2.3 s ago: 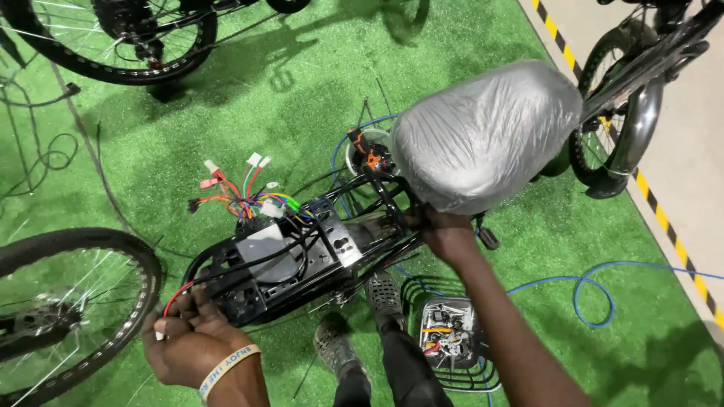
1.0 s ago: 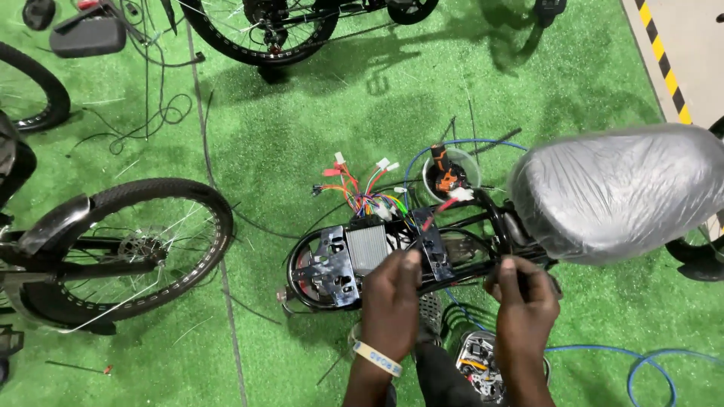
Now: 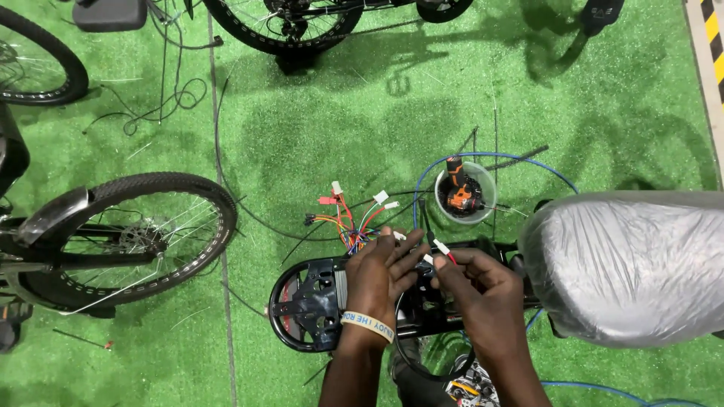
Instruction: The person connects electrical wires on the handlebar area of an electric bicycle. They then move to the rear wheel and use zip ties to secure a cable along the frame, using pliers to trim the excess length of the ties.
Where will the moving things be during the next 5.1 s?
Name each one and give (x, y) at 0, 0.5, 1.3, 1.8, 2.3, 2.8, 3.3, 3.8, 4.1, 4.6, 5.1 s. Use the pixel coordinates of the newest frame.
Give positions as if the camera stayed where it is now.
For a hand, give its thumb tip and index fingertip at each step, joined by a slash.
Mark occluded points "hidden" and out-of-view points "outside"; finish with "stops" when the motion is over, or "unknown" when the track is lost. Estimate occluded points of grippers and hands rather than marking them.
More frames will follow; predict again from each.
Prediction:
black power cable with red lead and white plugs: (404, 353) (399, 365) (396, 362) (397, 365) (369, 318) (372, 312) (376, 317) stops
left hand: (391, 230)/(397, 236) (392, 242)/(397, 241) (394, 249)/(399, 245) (397, 254)/(407, 244) (385, 214)/(397, 214) (374, 229)/(389, 231) (375, 230)/(391, 231) (381, 233)/(396, 234) (381, 233)/(394, 234) (382, 233)/(397, 235) (386, 234)/(402, 239)
right hand: (438, 261)/(435, 263) (432, 258)/(427, 261) (417, 258)/(411, 260) (416, 263)/(417, 258) (426, 257)/(420, 256) (416, 250)/(408, 258) (427, 254)/(419, 254) (419, 250)/(414, 260) stops

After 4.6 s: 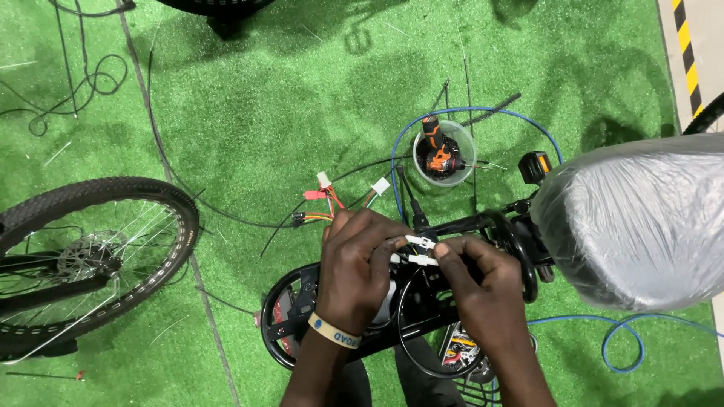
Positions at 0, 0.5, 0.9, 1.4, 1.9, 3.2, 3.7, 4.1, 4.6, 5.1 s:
black power cable with red lead and white plugs: (400, 330) (402, 335) (401, 331) (408, 333) (413, 339) (506, 339) stops
silver controller box with coloured wires: hidden hidden hidden (366, 290) (360, 277) (359, 244) (367, 241) (369, 249) (331, 249) hidden
black basket of tools and parts: (464, 355) (464, 355) (464, 355) (464, 355) (464, 355) (464, 355) (464, 355) (464, 355) (464, 355) (481, 354)
left hand: (394, 237)/(411, 235) (399, 237)/(418, 240) (394, 241)/(418, 228) (394, 297)/(345, 264) (394, 293)/(333, 262) (396, 331)/(362, 276) (409, 338)/(387, 288) (397, 352)/(385, 327) outside (466, 361)/(448, 340)
right hand: (438, 248)/(431, 260) (438, 247)/(431, 257) (433, 242)/(426, 248) (461, 289)/(475, 247) (481, 299)/(480, 269) outside outside outside outside (531, 373)/(547, 376)

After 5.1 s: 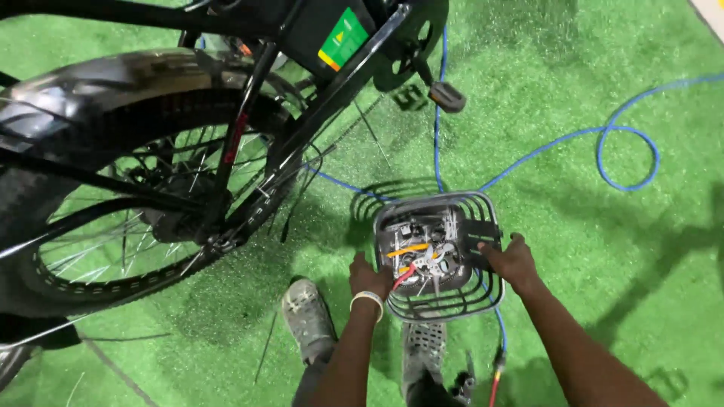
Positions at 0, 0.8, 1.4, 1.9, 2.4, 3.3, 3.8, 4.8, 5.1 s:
black basket of tools and parts: (437, 256) (394, 244) (393, 212) (389, 234) (388, 223) stops
black motor cable with pin plug: (288, 220) (288, 220) (288, 220) (288, 220) (288, 220) (290, 194) (301, 199) (324, 208) (332, 209)
black cable with socket plug: hidden hidden hidden hidden (314, 164) (358, 143) (370, 131) (384, 148) (380, 150)
left hand: (387, 269)/(362, 255) (335, 244)/(326, 250) (339, 217)/(337, 222) (338, 253)/(329, 255) (326, 242)/(331, 244) (292, 222)/(296, 213) (335, 178)/(325, 166) (309, 214)/(315, 208) (310, 214)/(315, 208)
right hand: (482, 241)/(515, 237) (418, 215)/(444, 185) (424, 177)/(436, 156) (426, 213)/(436, 194) (303, 236)/(298, 242) (313, 206)/(313, 201) (364, 175)/(361, 167) (343, 211)/(348, 209) (343, 215)/(344, 208)

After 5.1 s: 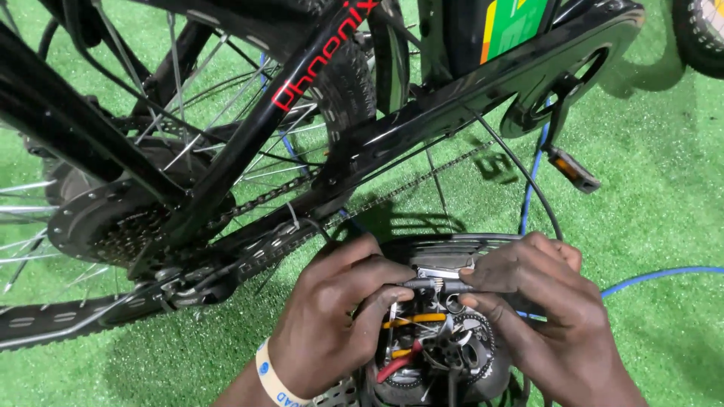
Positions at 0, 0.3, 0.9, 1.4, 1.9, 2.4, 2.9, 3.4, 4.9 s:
black basket of tools and parts: (447, 328) (447, 328) (447, 328) (447, 328) (447, 328) (447, 328) (447, 328) (462, 347) (565, 283)
black motor cable with pin plug: (413, 284) (416, 282) (413, 287) (410, 292) (406, 292) (393, 308) (398, 291) (416, 270) (416, 270)
black cable with socket plug: (541, 198) (541, 198) (513, 209) (499, 211) (496, 211) (481, 212) (483, 219) (528, 199) (528, 199)
left hand: (394, 281)/(407, 271) (385, 291)/(407, 276) (396, 284)/(409, 284) (403, 286)/(409, 291) (367, 304)/(407, 279) (348, 318)/(366, 323) (354, 315)/(388, 302) (414, 302)/(402, 266) (461, 336)/(449, 275)
right hand: (462, 304)/(465, 289) (466, 302)/(471, 286) (449, 302)/(467, 299) (442, 306)/(448, 292) (440, 313)/(447, 293) (428, 325)/(420, 312) (467, 314)/(437, 300) (502, 276)/(514, 278) (570, 243)/(552, 240)

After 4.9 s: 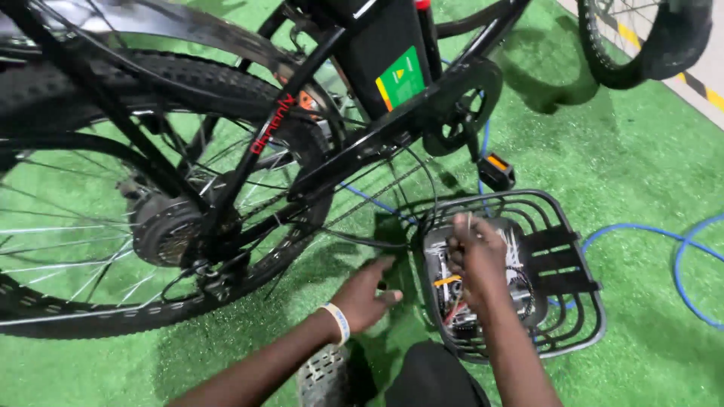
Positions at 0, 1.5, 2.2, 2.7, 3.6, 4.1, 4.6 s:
black motor cable with pin plug: (351, 237) (337, 220) (321, 233) (340, 207) hidden hidden hidden
black cable with socket plug: (431, 187) (408, 167) (373, 240) (364, 196) hidden hidden hidden
white zip tie: (468, 224) (391, 189) (378, 199) (397, 148) (385, 173) (377, 179) (380, 166)
left hand: (400, 296)/(393, 257) (339, 245)/(321, 219) (303, 242)/(318, 222) (342, 221)/(339, 200) (314, 193)/(296, 176) (326, 190)/(306, 161) (331, 188)/(315, 163)
right hand: (458, 220)/(451, 220) (374, 195)/(373, 192) (395, 208)/(363, 168) (374, 144)/(379, 142) (352, 171)/(358, 168) (347, 177)/(353, 161) (357, 170)/(364, 159)

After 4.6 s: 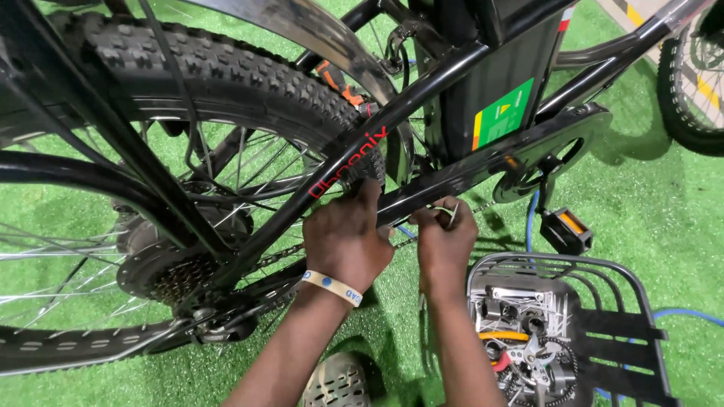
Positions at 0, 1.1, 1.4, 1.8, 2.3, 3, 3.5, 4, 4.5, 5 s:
white zip tie: (449, 213) (389, 342) (429, 261) (400, 242) (399, 262) (392, 231) (410, 223) (408, 228) (404, 230) (418, 253)
left hand: (384, 231)/(371, 197) (398, 234)/(376, 214) (385, 233)/(374, 213) (386, 236)/(373, 216) (391, 228)/(377, 215) (386, 218)/(384, 195) (388, 230)/(396, 183) (406, 254)/(398, 266) (404, 239)/(404, 232) (410, 241)/(406, 224)
right hand: (419, 211)/(429, 198) (425, 260)/(403, 244) (412, 247)/(405, 250) (405, 257)/(406, 245) (395, 235)/(394, 226) (392, 234)/(396, 237) (417, 236)/(413, 243) (413, 241)/(412, 250) (411, 250)/(410, 256) (414, 269)/(415, 249)

